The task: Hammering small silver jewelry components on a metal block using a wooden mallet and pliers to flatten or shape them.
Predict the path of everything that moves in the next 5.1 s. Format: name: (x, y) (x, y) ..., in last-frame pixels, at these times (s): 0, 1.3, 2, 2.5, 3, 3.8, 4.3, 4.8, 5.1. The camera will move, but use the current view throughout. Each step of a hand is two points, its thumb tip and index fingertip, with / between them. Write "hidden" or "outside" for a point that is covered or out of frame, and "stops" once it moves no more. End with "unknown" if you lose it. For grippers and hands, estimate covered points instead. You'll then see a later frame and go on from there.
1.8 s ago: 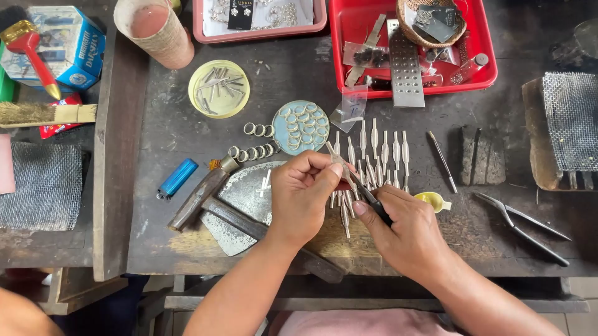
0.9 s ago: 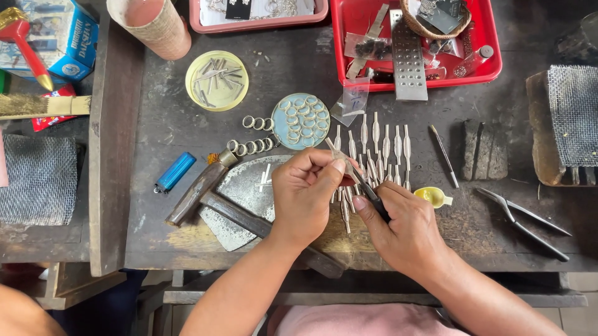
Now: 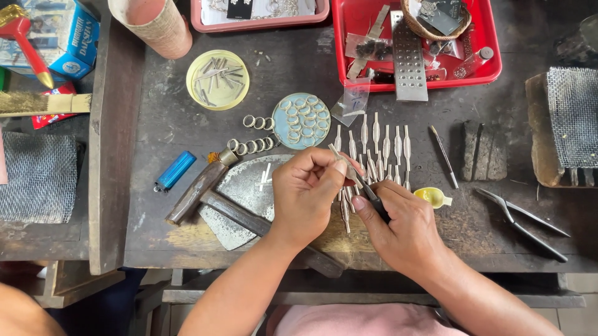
small tapered silver strip: (343, 163) (348, 171) (349, 175) (350, 178) (353, 178) (354, 180) (367, 189) (389, 184) (370, 159)
black-handled metal snips: (368, 190) (368, 190) (369, 193) (368, 193) (369, 192) (369, 193) (404, 187) (449, 175) (421, 146)
left hand: (346, 163)/(346, 173) (348, 166)/(348, 176) (347, 167)/(346, 182) (348, 167)/(341, 185) (349, 167)/(343, 185) (352, 169)/(344, 184) (363, 177)/(353, 190) (380, 179)/(383, 189) (343, 151)/(366, 147)
right hand: (360, 194)/(377, 217) (362, 196)/(379, 220) (359, 197)/(379, 220) (361, 200)/(382, 223) (364, 199)/(382, 222) (365, 200)/(384, 222) (395, 193)/(419, 217) (411, 201)/(447, 223) (374, 177)/(400, 194)

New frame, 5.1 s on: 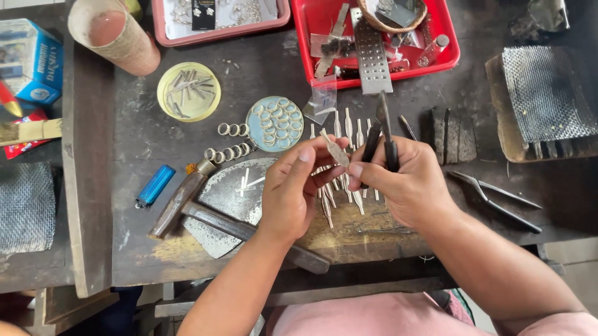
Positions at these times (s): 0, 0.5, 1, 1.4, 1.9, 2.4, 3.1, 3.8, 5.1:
small tapered silver strip: (337, 153) (318, 145) (317, 145) (326, 149) (329, 152) (338, 164) (328, 157) (296, 147) (294, 150)
black-handled metal snips: (383, 135) (378, 137) (377, 137) (362, 149) (363, 149) (378, 133) (366, 147) (328, 175) (327, 177)
left hand: (310, 148)/(334, 142) (307, 156)/(319, 147) (308, 155)/(322, 145) (325, 151)/(326, 145) (326, 157)/(326, 147) (330, 167)/(335, 156) (327, 155)/(328, 158) (295, 148)/(301, 152) (296, 151)/(302, 155)
right hand: (344, 170)/(369, 183) (345, 158)/(358, 178) (348, 159)/(360, 176) (332, 176)/(353, 192) (332, 175)/(356, 191) (343, 159)/(365, 178) (331, 172)/(353, 188) (323, 182)/(342, 202) (322, 184)/(344, 204)

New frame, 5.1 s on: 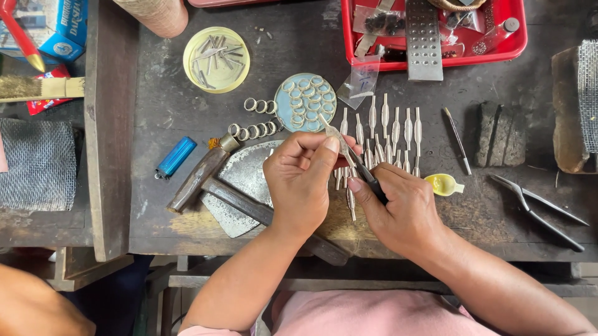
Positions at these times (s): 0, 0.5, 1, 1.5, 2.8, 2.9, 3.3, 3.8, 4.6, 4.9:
small tapered silver strip: (334, 137) (335, 138) (338, 139) (340, 142) (345, 149) (345, 149) (345, 149) (348, 151) (350, 157) (349, 157)
left hand: (336, 139)/(341, 144) (341, 142)/(344, 147) (342, 143)/(344, 147) (346, 146)/(346, 149) (345, 146)/(348, 155) (345, 145)/(348, 155) (344, 144)/(347, 154) (345, 145)/(348, 156) (346, 150)/(344, 162) (345, 150)/(342, 162)

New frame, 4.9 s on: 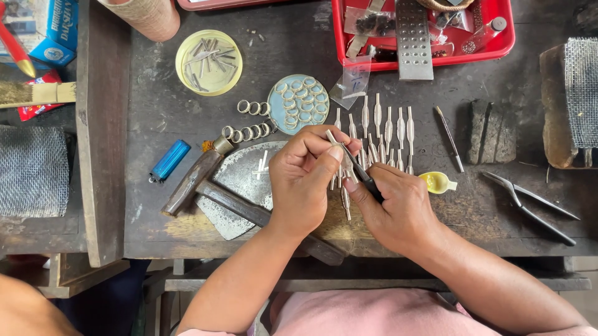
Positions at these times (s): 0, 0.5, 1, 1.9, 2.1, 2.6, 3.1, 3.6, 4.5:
small tapered silver strip: (342, 157) (361, 165) (376, 168) (357, 147) (356, 144) (384, 171) (363, 147) (345, 143) (355, 154)
black-handled metal snips: (361, 172) (392, 167) (433, 154) (406, 135) (404, 139) (427, 124) (405, 141) (379, 166) (371, 169)
left hand: (338, 150)/(336, 162) (361, 156)/(357, 165) (372, 157)/(370, 163) (350, 144)/(356, 144) (355, 141)/(351, 143) (383, 186)/(382, 184) (365, 154)/(366, 161) (346, 136)/(350, 147) (353, 143)/(356, 157)
right hand: (353, 177)/(374, 200) (383, 174)/(403, 200) (403, 177)/(411, 207) (382, 145)/(396, 171) (370, 164)/(394, 180) (383, 155)/(410, 172) (371, 168)/(398, 184) (363, 172)/(382, 196) (364, 175)/(387, 195)

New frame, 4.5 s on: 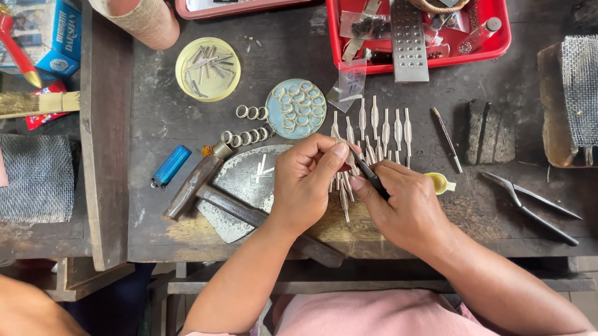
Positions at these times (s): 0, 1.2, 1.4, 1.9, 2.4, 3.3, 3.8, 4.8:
small tapered silver strip: (347, 157) (285, 124) (284, 128) (192, 166) (153, 331) (220, 219) (211, 235) (204, 229)
black-handled metal snips: (366, 171) (451, 115) (449, 111) (460, 112) stops
wooden-handled hammer: (229, 203) (229, 203) (229, 203) (229, 203) (226, 206) (320, 192) (296, 213) (270, 196)
left hand: (344, 146)/(348, 160) (282, 120)/(280, 140) (287, 122)/(285, 139) (219, 145)/(220, 169) (172, 312)/(175, 318) (233, 215)/(234, 211) (238, 245)/(231, 230) (237, 243)/(228, 231)
right hand: (357, 177)/(382, 197) (448, 127)/(466, 134) (444, 132)/(461, 126) (354, 204)/(360, 186) (267, 260)/(262, 230) (342, 281)/(344, 244) (322, 279)/(318, 246) (296, 265)/(287, 227)

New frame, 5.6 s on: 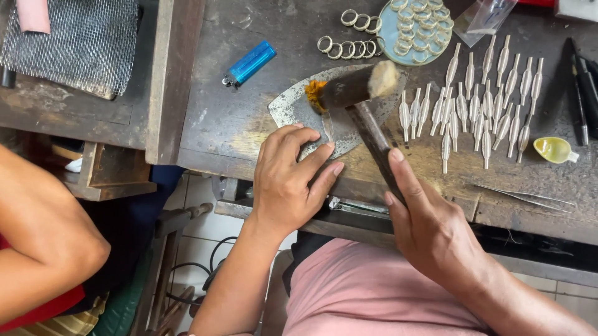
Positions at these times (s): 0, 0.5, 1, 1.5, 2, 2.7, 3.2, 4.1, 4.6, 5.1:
small tapered silver strip: (328, 126) (327, 128) (327, 128) (316, 120) (323, 130) (319, 129) (318, 129) hidden hidden hidden
wooden-handled hammer: (364, 119) (387, 138) (400, 142) (376, 145) (389, 139) (367, 140) (381, 131) (349, 146) (341, 148) (344, 152)
left hand: (339, 162)/(330, 150) (315, 141)/(295, 104) (333, 143)/(316, 93) (334, 143)/(314, 108) (316, 143)/(316, 124) (324, 149)/(316, 136) (315, 148)/(307, 138) (289, 139)/(290, 140) (283, 138)/(284, 143) (281, 139)/(283, 142)
right hand: (389, 204)/(398, 155) (407, 219)/(422, 174) (417, 221)/(434, 178) (404, 221)/(413, 177) (411, 219)/(424, 176) (399, 214)/(405, 169) (407, 212)/(419, 169) (386, 212)/(387, 174) (381, 213)/(383, 175) (383, 215)/(383, 176)

